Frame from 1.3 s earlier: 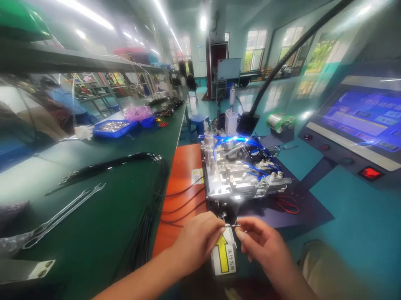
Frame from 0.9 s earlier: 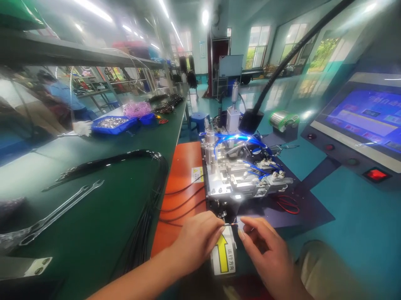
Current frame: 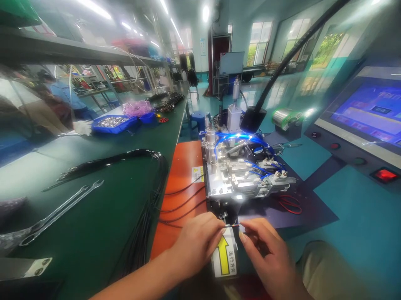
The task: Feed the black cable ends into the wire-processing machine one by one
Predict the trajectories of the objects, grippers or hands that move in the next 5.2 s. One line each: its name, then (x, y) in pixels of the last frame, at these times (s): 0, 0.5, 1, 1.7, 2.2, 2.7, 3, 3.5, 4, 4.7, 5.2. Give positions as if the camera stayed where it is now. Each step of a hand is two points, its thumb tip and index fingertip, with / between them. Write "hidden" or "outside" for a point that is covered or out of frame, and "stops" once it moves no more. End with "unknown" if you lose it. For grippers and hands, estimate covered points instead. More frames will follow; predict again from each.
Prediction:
right hand: (244, 236)/(239, 227) (243, 244)/(237, 225) (240, 249)/(238, 223) (244, 245)/(237, 220) (244, 247)/(237, 226) (236, 226)/(236, 231) (236, 225)/(236, 229) (241, 228)/(240, 228) (238, 229)/(236, 229) (233, 229)/(232, 233) (234, 226)/(231, 232)

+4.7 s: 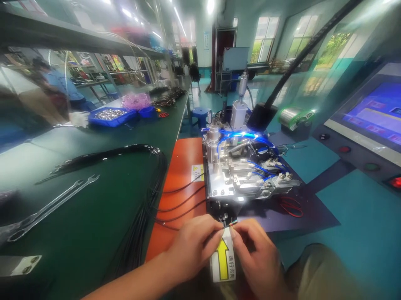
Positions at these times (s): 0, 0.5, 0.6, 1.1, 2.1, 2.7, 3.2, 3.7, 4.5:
left hand: (221, 235)/(224, 234) (221, 238)/(224, 237) (221, 238)/(224, 236) (221, 237)/(223, 237) (221, 239)/(222, 241) (214, 228)/(224, 223) (210, 220)/(218, 218) stops
right hand: (234, 233)/(232, 237) (236, 230)/(232, 235) (236, 229)/(233, 236) (235, 227)/(232, 235) (239, 218)/(243, 235) (234, 213)/(235, 226) (229, 211)/(229, 222) stops

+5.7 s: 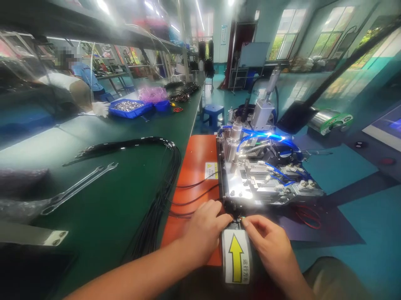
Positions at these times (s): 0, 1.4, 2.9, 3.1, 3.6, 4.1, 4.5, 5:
black cable: (182, 217) (182, 217) (182, 218) (182, 218) (181, 217) (178, 217) (190, 210) (190, 210)
left hand: (224, 224)/(230, 223) (228, 222)/(232, 224) (223, 223)/(226, 224) (219, 219)/(223, 224) (221, 220)/(221, 226) (220, 220)/(221, 224) (203, 195)/(205, 196) (167, 182)/(170, 178)
right hand: (242, 221)/(241, 224) (246, 218)/(242, 215) (243, 213)/(242, 222) (244, 213)/(242, 222) (245, 213)/(242, 222) (251, 251)/(250, 254) (241, 279)/(242, 280) (242, 294)/(239, 297)

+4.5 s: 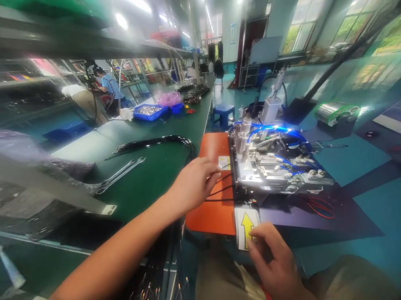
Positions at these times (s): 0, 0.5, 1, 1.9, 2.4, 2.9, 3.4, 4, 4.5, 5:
black cable: hidden hidden (182, 195) (179, 199) (178, 198) (206, 209) (204, 191) (206, 194) stops
left hand: (219, 175)/(220, 177) (194, 162)/(194, 161) (186, 194)/(171, 194) (179, 194)/(171, 195) (179, 196)/(173, 196) (201, 212)/(211, 202) (250, 215)/(251, 218) (250, 214)/(252, 216) (248, 210)/(251, 212) (249, 210)/(250, 213)
right hand: (251, 244)/(252, 244) (252, 253)/(249, 255) unknown

